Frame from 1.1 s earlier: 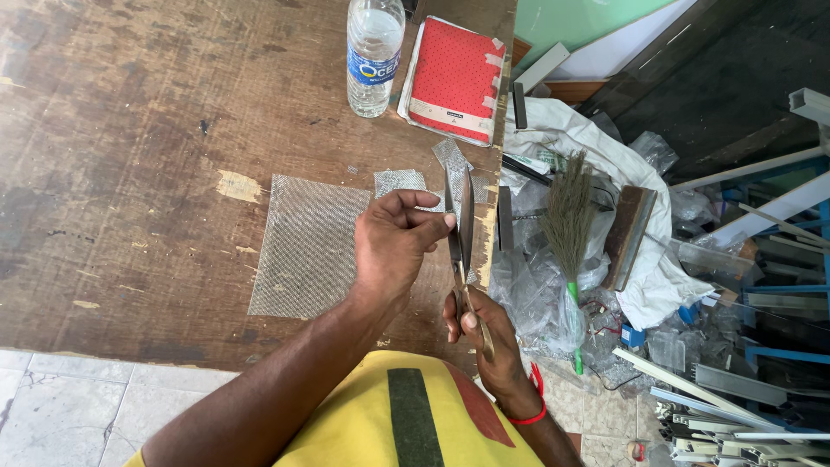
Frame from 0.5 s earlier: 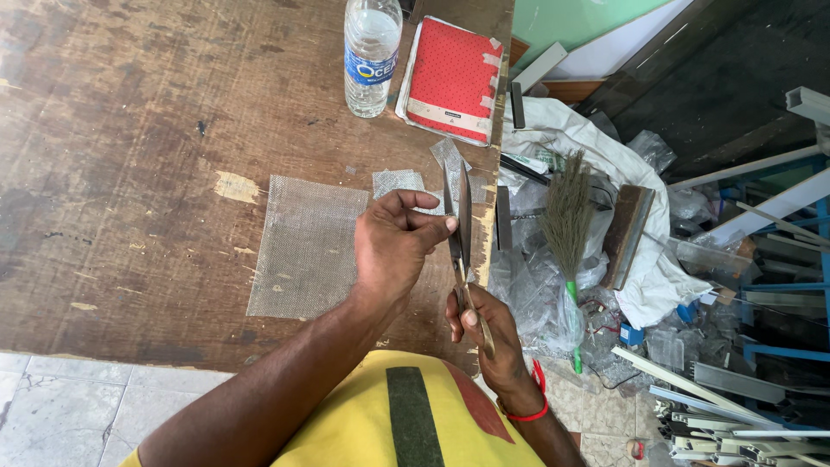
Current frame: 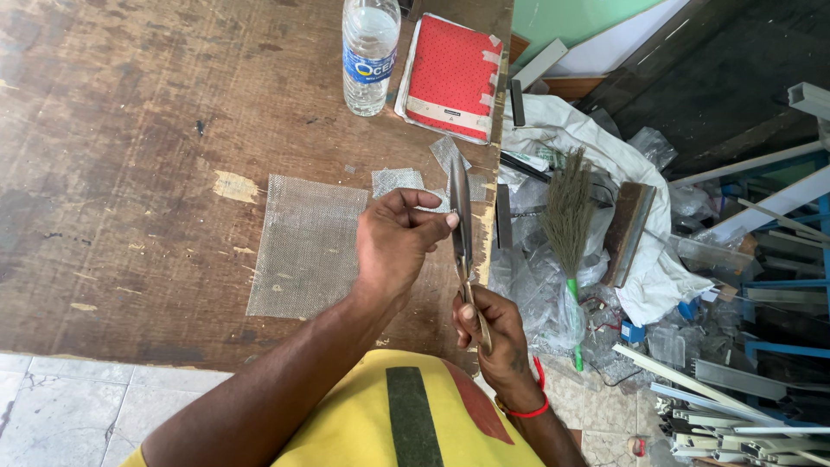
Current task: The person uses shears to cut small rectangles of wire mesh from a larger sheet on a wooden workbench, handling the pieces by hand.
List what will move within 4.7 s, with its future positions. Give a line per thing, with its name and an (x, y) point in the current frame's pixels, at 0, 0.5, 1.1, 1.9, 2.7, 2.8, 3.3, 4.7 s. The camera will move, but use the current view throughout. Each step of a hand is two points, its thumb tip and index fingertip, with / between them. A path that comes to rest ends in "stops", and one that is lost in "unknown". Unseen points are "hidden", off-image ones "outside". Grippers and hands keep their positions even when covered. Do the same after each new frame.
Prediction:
large metal shears: (466, 266) (537, 277) (536, 293) (458, 273) (467, 269) stops
small wire mesh piece: (438, 204) (419, 186) hidden hidden hidden hidden hidden hidden
rectangular wire mesh piece: (447, 156) (447, 156) (453, 156) (435, 161) (460, 202) (460, 203) (463, 203) (456, 204)
left hand: (449, 219)/(437, 206) (423, 192)/(421, 176) (436, 162)/(440, 133) (426, 184)/(421, 175) (452, 214)/(437, 181) stops
right hand: (468, 305)/(458, 324) (536, 311)/(514, 320) (532, 327)/(513, 343) (472, 312)/(442, 317) (477, 325)/(447, 316) (479, 325)/(447, 316) (480, 326)/(448, 319) (469, 318)/(462, 337)

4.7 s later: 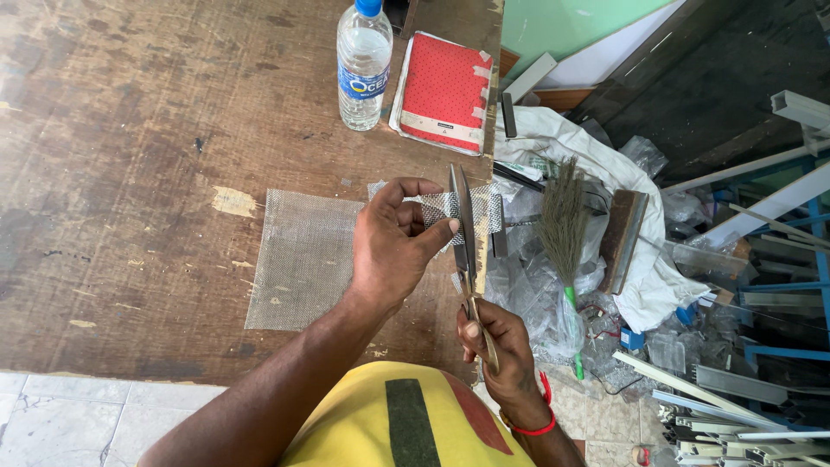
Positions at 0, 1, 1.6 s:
rectangular wire mesh piece: (456, 210) (431, 187) (444, 198)
left hand: (455, 224)/(439, 191) (435, 204)/(432, 219) (433, 217)/(426, 211)
right hand: (472, 321)/(466, 341) (477, 333)/(450, 331) (472, 331)/(448, 329)

